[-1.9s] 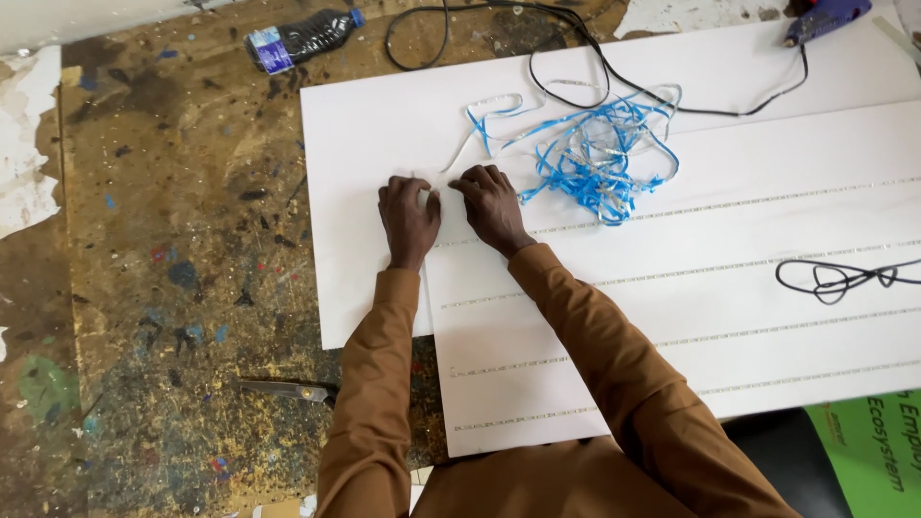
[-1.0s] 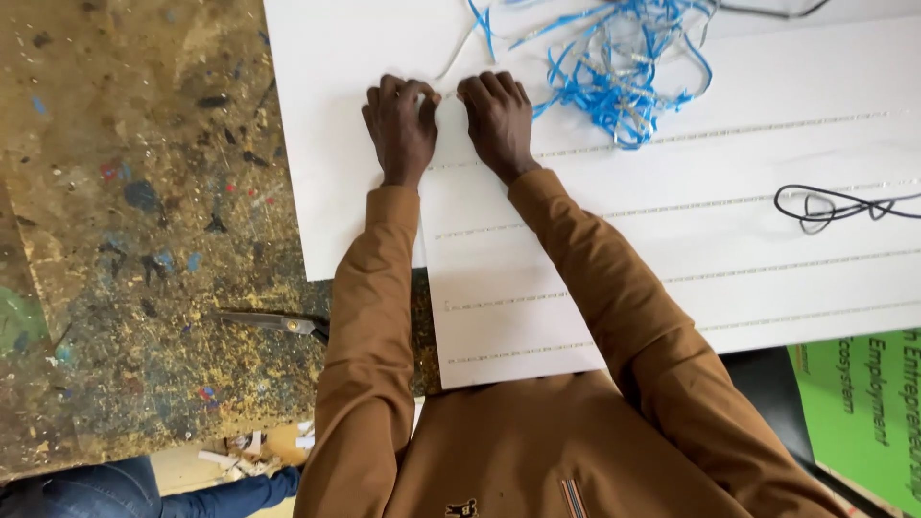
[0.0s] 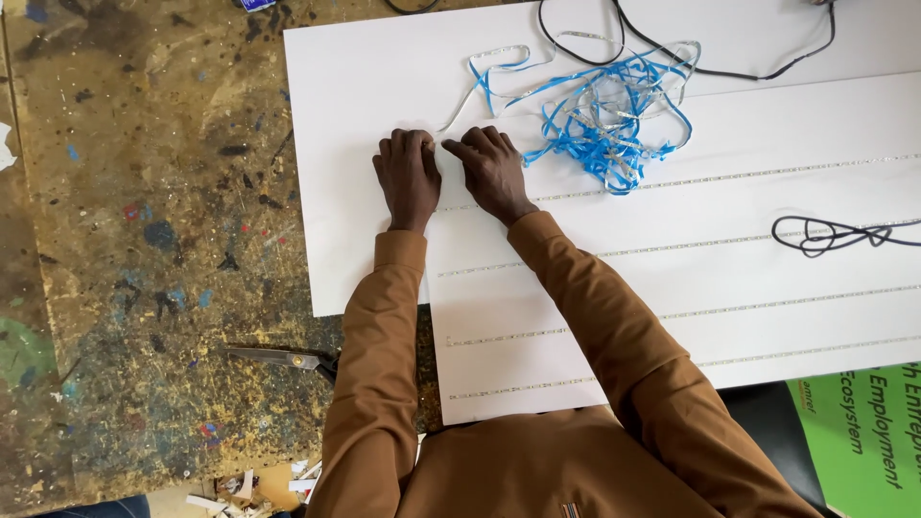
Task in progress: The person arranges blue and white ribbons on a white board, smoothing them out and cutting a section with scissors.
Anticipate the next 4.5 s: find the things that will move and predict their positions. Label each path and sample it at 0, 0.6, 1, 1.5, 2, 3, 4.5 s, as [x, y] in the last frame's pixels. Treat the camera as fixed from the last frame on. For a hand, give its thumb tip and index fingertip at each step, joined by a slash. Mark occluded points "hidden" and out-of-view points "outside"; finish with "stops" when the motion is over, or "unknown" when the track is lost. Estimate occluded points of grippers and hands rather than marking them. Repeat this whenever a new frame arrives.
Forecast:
tangled blue and white ribbon strip: [604, 124] [605, 122] [601, 124] [600, 123] [603, 124] [605, 120] [624, 151]
left hand: [425, 147]/[430, 144] [431, 149]/[432, 146] [424, 148]/[436, 146] [423, 149]/[429, 150] [421, 151]/[426, 157] [410, 167]/[427, 152] [520, 181]/[514, 145]
right hand: [464, 148]/[444, 146] [462, 149]/[445, 150] [461, 149]/[442, 149] [458, 145]/[440, 148] [463, 146]/[445, 149] [465, 148]/[450, 152] [617, 134]/[645, 68]

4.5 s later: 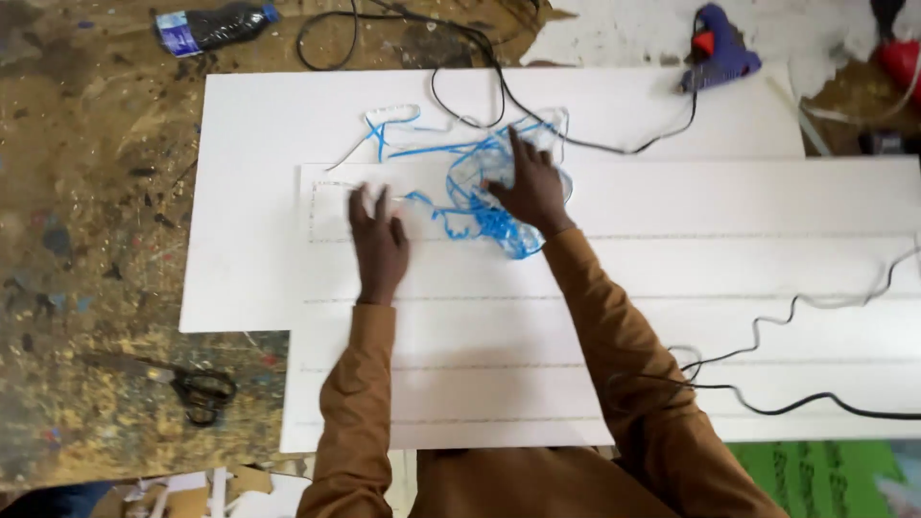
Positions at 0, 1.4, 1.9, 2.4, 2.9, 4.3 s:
tangled blue and white ribbon strip: [492, 199] [471, 254] [529, 215] [543, 230] [604, 242] [602, 229]
left hand: [395, 219]/[385, 186] [528, 355]/[530, 318] [486, 207]/[442, 201] [480, 241]/[483, 236] [432, 185]/[433, 172] [422, 234]/[433, 240]
right hand: [489, 184]/[511, 127] [591, 229]/[586, 213] [583, 189]/[579, 165] [520, 204]/[507, 207] [662, 247]/[643, 243] [415, 212]/[405, 217]

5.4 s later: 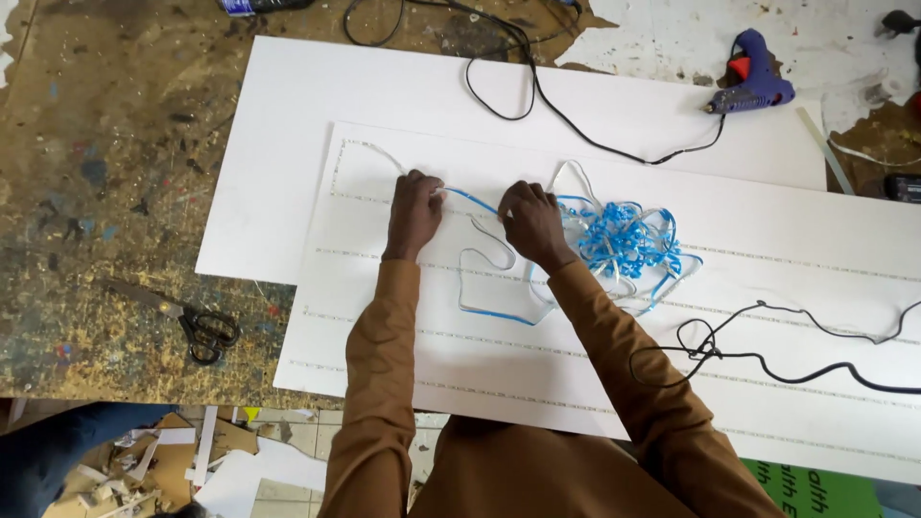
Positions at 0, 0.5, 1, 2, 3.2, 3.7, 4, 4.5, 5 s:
tangled blue and white ribbon strip: [619, 245] [608, 232] [570, 225] [562, 220] [564, 213] [639, 215] [749, 250] [814, 298] [821, 303]
left hand: [439, 195]/[440, 185] [386, 169]/[381, 182] [383, 163]/[390, 175] [390, 218]/[397, 209] [474, 189]/[484, 184] [500, 189]/[511, 185] [499, 182]/[509, 178] [448, 178]/[450, 169] [545, 234]/[550, 234]
right hand: [505, 217]/[503, 217] [509, 176]/[501, 176] [466, 274]/[454, 263] [449, 168]/[446, 162] [519, 222]/[511, 210] [615, 253]/[618, 229] [734, 282]/[743, 260] [690, 337]/[698, 301] [525, 219]/[525, 202]

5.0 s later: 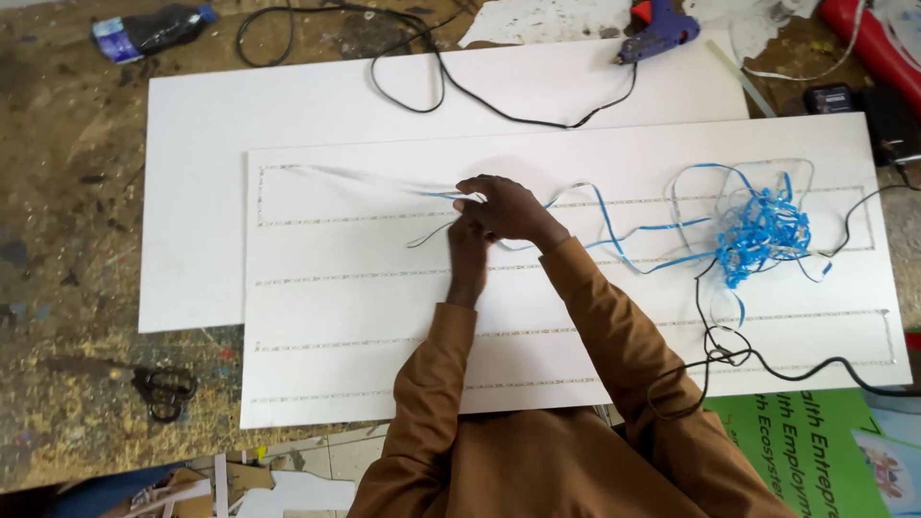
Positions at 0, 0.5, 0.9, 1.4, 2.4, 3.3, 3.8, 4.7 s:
tangled blue and white ribbon strip: [757, 233] [757, 231] [736, 250] [730, 245] [742, 237] [749, 231] [756, 233] [746, 250]
left hand: [489, 218]/[493, 216] [505, 229]/[509, 222] [441, 165]/[453, 163] [409, 177]/[419, 175] [362, 199]/[354, 185] [333, 176]/[299, 159] [336, 177]/[309, 156] [438, 198]/[452, 163]
right hand: [459, 207]/[458, 190] [580, 202]/[573, 204] [737, 229]/[720, 227] [793, 184]/[801, 158] [436, 152]/[426, 145] [520, 147]/[514, 139] [553, 198]/[548, 200] [752, 215]/[783, 194]

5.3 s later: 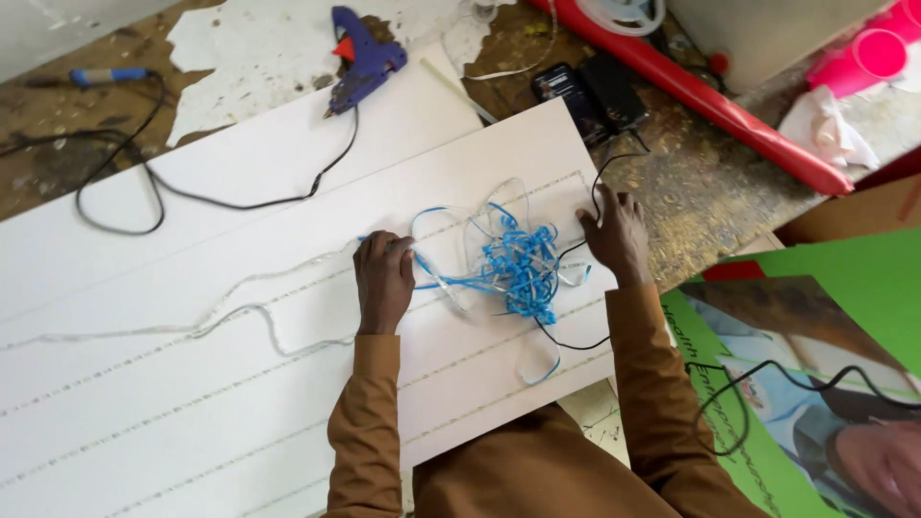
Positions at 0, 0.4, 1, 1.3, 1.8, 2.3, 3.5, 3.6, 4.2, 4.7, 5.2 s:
tangled blue and white ribbon strip: [515, 266] [443, 300] [413, 318] [416, 328] [465, 306] [454, 291] [464, 286] [461, 285] [481, 272] stops
white board with rows of strips: [317, 338] [258, 401] [276, 390] stops
left hand: [410, 252]/[412, 241] [336, 267]/[339, 260] [316, 318]/[316, 305] [349, 317]/[345, 304] [592, 243]/[599, 232] [480, 273]/[472, 263] [576, 221]/[568, 223] [558, 215]/[557, 216] [419, 227]/[420, 217] [425, 233]/[429, 229] [424, 248]/[428, 237]
right hand: [578, 213]/[599, 186] [520, 269]/[520, 239] [338, 301]/[324, 292] [372, 284]/[372, 296] [462, 221]/[458, 260] [607, 169]/[599, 170] [486, 282]/[473, 288] [491, 276]/[470, 277] [493, 192]/[480, 194] [480, 200]/[465, 187] [462, 222]/[451, 229]

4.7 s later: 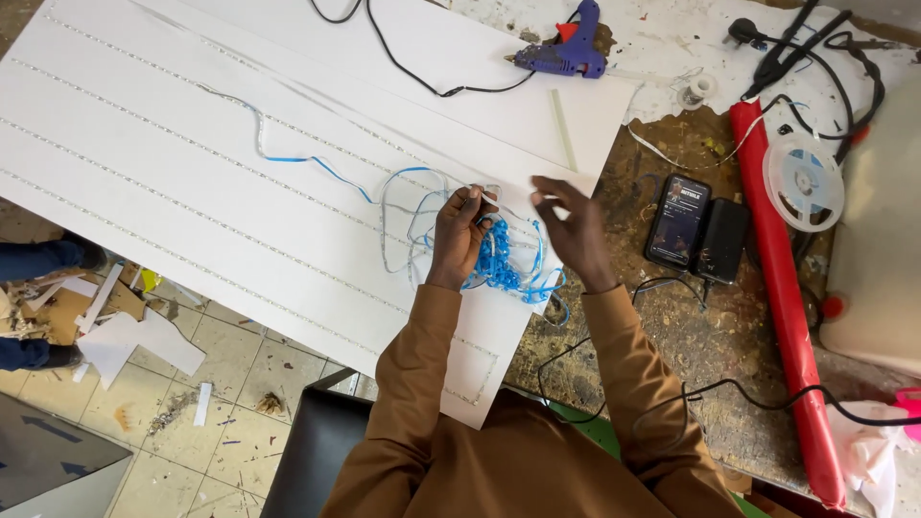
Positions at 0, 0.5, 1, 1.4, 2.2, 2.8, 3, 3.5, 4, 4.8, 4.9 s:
left hand: [476, 189]/[482, 191] [464, 196]/[475, 195] [479, 195]/[479, 200] [484, 195]/[482, 205] [459, 211]/[471, 212] [472, 209]/[481, 219] [431, 200]/[445, 206] [439, 188]/[446, 189] [441, 188]/[454, 189] [466, 181]/[460, 182] [472, 184]/[467, 175]
right hand: [531, 196]/[531, 180] [505, 201]/[493, 198] [516, 210]/[503, 207] [520, 214]/[506, 213] [518, 220]/[513, 213] [464, 196]/[453, 192] [472, 181]/[464, 177] [476, 196]/[474, 213] [471, 198]/[467, 191] [472, 185]/[470, 183] [485, 180]/[482, 176]

